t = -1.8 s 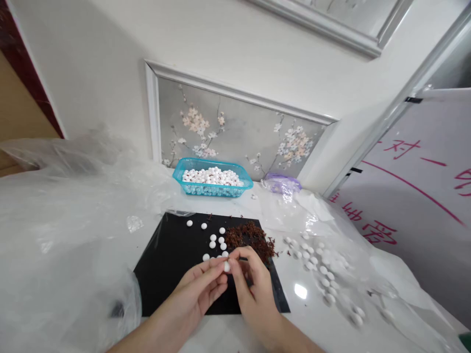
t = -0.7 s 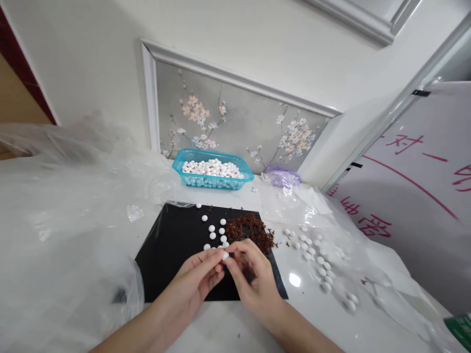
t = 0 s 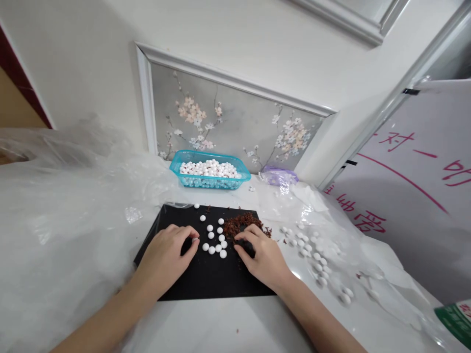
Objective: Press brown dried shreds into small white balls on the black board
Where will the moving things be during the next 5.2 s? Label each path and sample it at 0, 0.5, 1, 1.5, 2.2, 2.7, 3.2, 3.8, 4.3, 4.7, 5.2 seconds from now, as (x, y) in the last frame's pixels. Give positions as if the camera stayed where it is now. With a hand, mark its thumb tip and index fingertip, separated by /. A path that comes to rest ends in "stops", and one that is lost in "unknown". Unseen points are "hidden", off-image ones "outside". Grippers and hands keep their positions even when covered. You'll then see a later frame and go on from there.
small white ball: (205, 247) (205, 247) (209, 246) (223, 254) (225, 260) (224, 258) (224, 259) (202, 253) hidden hidden hidden
left hand: (197, 240)/(197, 243) (207, 252)/(211, 250) (211, 251)/(214, 245) (224, 251)/(227, 247) (225, 257)/(229, 255) (223, 255)/(218, 240) (223, 255)/(218, 242) (205, 251)/(204, 250) (211, 252)/(212, 251) (216, 245)/(213, 240) (219, 244)/(217, 238)
right hand: (239, 244)/(235, 241) (241, 239)/(237, 243) (240, 241)/(232, 241) (237, 252)/(233, 244) (233, 262)/(228, 248) (227, 267)/(225, 248) (226, 268)/(224, 253) (241, 241)/(236, 238) (239, 240)/(234, 238) (239, 240)/(233, 236) (238, 235)/(237, 238)

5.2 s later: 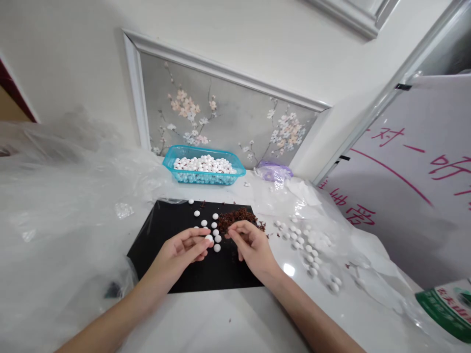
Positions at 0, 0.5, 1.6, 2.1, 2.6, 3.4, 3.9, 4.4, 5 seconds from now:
small white ball: (209, 238) (209, 241) (213, 247) (213, 249) (193, 241) stops
small white ball: (210, 242) (210, 242) (210, 242) (210, 242) (210, 242) (210, 242) (208, 248) (221, 250) (218, 248)
left hand: (212, 240)/(211, 234) (213, 240)/(213, 239) (215, 249)/(216, 251) (216, 254)/(215, 257) (199, 241)/(196, 241) (191, 245)/(199, 236) (205, 250)/(206, 247) (224, 252)/(224, 256) (218, 248)/(218, 258)
right hand: (232, 230)/(230, 233) (232, 231)/(230, 233) (220, 242)/(221, 248) (217, 247)/(219, 251) (246, 232)/(242, 229) (239, 236)/(237, 233) (241, 230)/(237, 234) (229, 246)/(225, 249) (224, 260)/(223, 248)

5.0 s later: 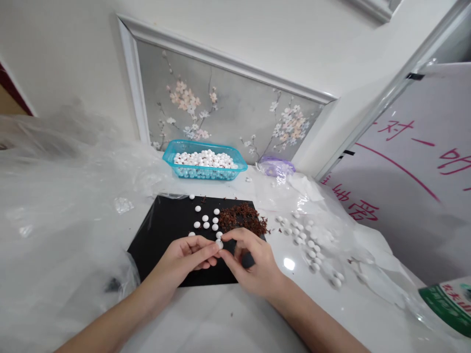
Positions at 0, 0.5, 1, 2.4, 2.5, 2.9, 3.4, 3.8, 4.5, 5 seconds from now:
small white ball: (219, 244) (218, 244) (212, 235) hidden hidden (208, 243) stops
small white ball: (218, 243) (218, 243) (218, 243) hidden hidden (216, 243) (216, 240) (217, 243) (216, 245) (208, 242)
left hand: (219, 244)/(219, 254) (219, 243)/(219, 250) (210, 241)/(209, 238) (209, 253)/(221, 251) (210, 255)/(223, 253) (214, 247)/(218, 241) (217, 243)/(220, 241) (219, 246)/(220, 249) (217, 250)/(217, 253) (208, 244)/(205, 244)
right hand: (225, 255)/(224, 243) (223, 254)/(220, 246) (246, 222)/(246, 216) (233, 231)/(231, 236) (234, 229)/(232, 234) (230, 230)/(231, 239) (225, 237)/(226, 248) (223, 236)/(224, 247) (223, 239)/(225, 249) (239, 225)/(241, 229)

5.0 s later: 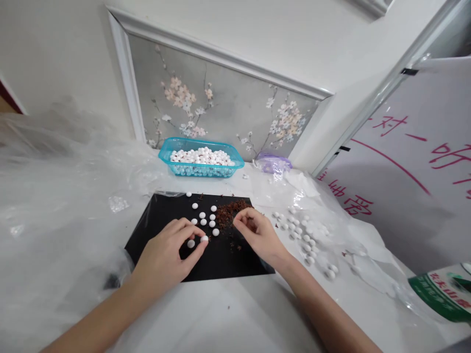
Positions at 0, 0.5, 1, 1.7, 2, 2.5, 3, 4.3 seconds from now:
small white ball: (204, 238) (196, 232) hidden hidden hidden (197, 233) stops
small white ball: (216, 231) (216, 231) (216, 231) (220, 236) (222, 238) (221, 239) (221, 240) (183, 228)
left hand: (205, 241)/(202, 241) (196, 234)/(194, 231) (219, 253)/(226, 239) (209, 239)/(218, 237) (221, 242)/(225, 238) (219, 238)/(223, 239) (218, 238)/(222, 244) (185, 227)/(180, 230)
right hand: (235, 222)/(237, 226) (234, 234)/(232, 237) (233, 225)/(231, 229) (230, 227)/(228, 232) (237, 226)/(234, 228) (231, 236)/(227, 239) (224, 247)/(225, 237) (250, 230)/(247, 231)

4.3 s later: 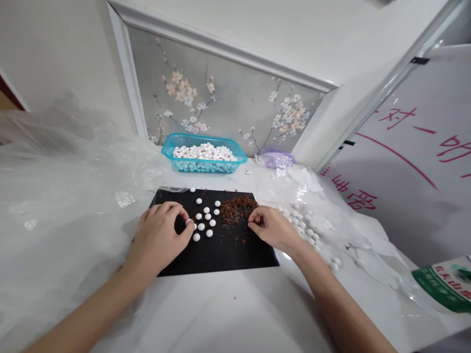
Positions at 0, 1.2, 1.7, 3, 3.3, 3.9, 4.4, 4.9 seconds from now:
small white ball: (208, 217) hidden hidden (221, 233) (220, 234) (193, 206) (198, 217) (199, 216)
small white ball: (206, 210) (206, 210) (206, 210) (206, 210) (206, 210) (206, 210) (206, 210) (217, 220)
left hand: (190, 221)/(185, 224) (211, 235)/(217, 223) (210, 232)/(215, 225) (222, 235)/(222, 236) (219, 235)/(220, 235) (193, 206)/(192, 208) (199, 218)/(198, 217) (211, 220)/(214, 213)
right hand: (254, 224)/(251, 225) (246, 223)/(240, 223) (250, 226)/(239, 228) (228, 231)/(237, 230) (227, 233)/(235, 231) (236, 217)/(241, 219) (233, 225)/(234, 228) (238, 216)/(241, 219)

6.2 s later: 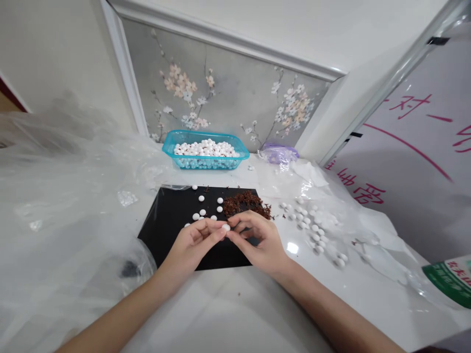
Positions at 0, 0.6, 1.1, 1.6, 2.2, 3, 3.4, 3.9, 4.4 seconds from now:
small white ball: (226, 227) (225, 225) (189, 210) hidden hidden hidden hidden hidden hidden
small white ball: (219, 209) (219, 209) (219, 209) (223, 213) (227, 217) (231, 225) (231, 225) (229, 223) (228, 222)
left hand: (226, 229)/(228, 227) (225, 224)/(226, 226) (189, 212)/(189, 210) (217, 219)/(225, 211) (227, 218)/(224, 211) (232, 227)/(232, 227) (231, 224)/(230, 226) stops
right hand: (230, 235)/(230, 227) (232, 231)/(229, 223) (235, 221)/(227, 218) (239, 213)/(235, 215) (246, 213)/(241, 214) (240, 221)/(235, 224) (233, 233)/(233, 221) (233, 230)/(231, 222) (233, 229)/(227, 224)

